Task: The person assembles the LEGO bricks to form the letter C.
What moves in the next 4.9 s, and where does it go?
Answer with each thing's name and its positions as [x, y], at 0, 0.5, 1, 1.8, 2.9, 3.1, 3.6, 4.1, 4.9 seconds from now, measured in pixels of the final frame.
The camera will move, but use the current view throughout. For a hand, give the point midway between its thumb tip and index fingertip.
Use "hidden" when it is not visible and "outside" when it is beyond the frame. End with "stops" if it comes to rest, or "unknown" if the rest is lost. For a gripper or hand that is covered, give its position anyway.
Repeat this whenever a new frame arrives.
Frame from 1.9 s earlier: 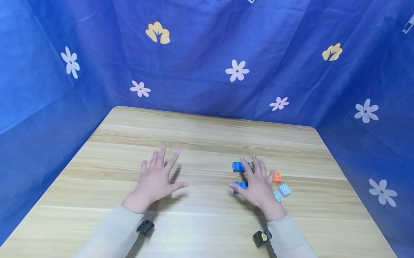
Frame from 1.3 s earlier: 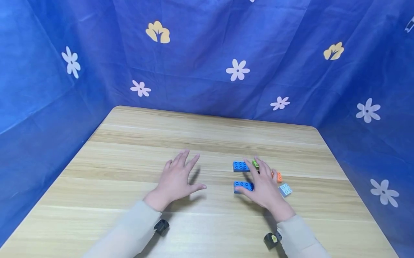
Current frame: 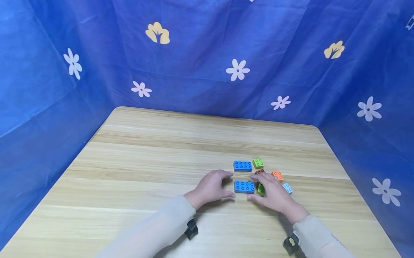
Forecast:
blue 2x4 brick: [245, 187] [245, 187] [245, 187] [235, 184] [210, 184] [208, 186] stops
left hand: [223, 186] [227, 188] [228, 187] [217, 184] [191, 184] [189, 185] [188, 188] stops
right hand: [238, 188] [239, 188] [240, 189] [230, 185] [204, 186] [202, 187] [201, 189] [201, 188] [213, 182]

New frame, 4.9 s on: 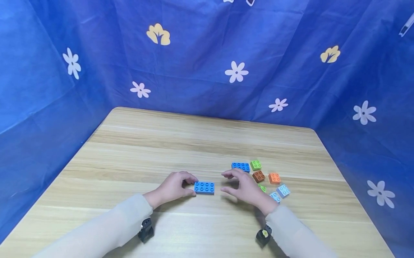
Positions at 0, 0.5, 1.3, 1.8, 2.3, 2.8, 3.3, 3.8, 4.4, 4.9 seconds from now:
lime green 2x2 brick: [263, 189] [263, 189] [263, 189] [261, 191] [255, 186] [238, 183] [222, 181] [207, 182] [197, 184] [195, 184]
right hand: [211, 183] [230, 183] [248, 191] [248, 193] [242, 188] [225, 184] [209, 184] [195, 183] [185, 187] [182, 187]

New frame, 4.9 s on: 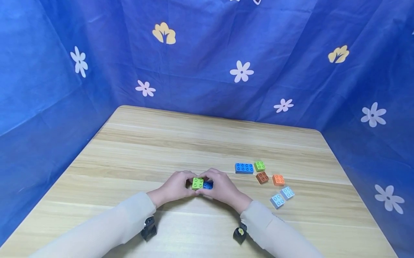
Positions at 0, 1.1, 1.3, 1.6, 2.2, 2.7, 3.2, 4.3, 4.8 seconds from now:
right hand: [185, 186] [185, 187] [185, 187] [184, 186] [199, 183] [220, 182] [241, 186] [262, 205] [255, 203]

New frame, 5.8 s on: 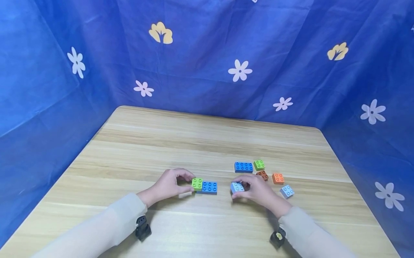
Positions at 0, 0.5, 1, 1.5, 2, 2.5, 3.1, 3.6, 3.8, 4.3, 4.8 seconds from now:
light blue 2x2 brick: [237, 188] [223, 185] [218, 185] stops
right hand: [222, 190] [207, 188] [201, 187] [201, 187] [200, 189] [200, 188] [213, 186] [237, 182] [247, 182] [268, 184] [275, 191]

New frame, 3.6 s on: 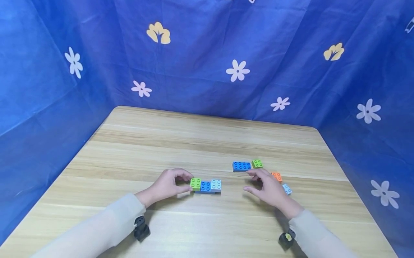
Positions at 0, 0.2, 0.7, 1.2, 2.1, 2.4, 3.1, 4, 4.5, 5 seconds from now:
light blue 2x2 brick: [287, 189] [287, 189] [287, 189] [287, 189] [283, 183] [272, 180] [243, 175] [209, 174] [198, 178] [195, 179]
right hand: [235, 181] [245, 181] [266, 183] [273, 190] [273, 184] [263, 182] [232, 177] [197, 176] [186, 180] [183, 182]

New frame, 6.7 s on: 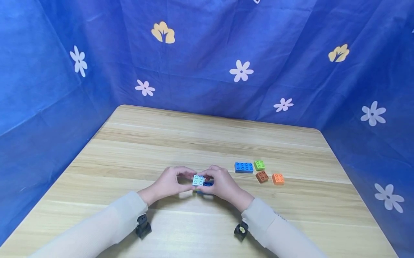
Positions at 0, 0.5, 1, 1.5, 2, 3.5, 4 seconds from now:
right hand: [186, 183] [187, 184] [198, 181] [221, 181] [241, 180] [269, 180] [269, 174]

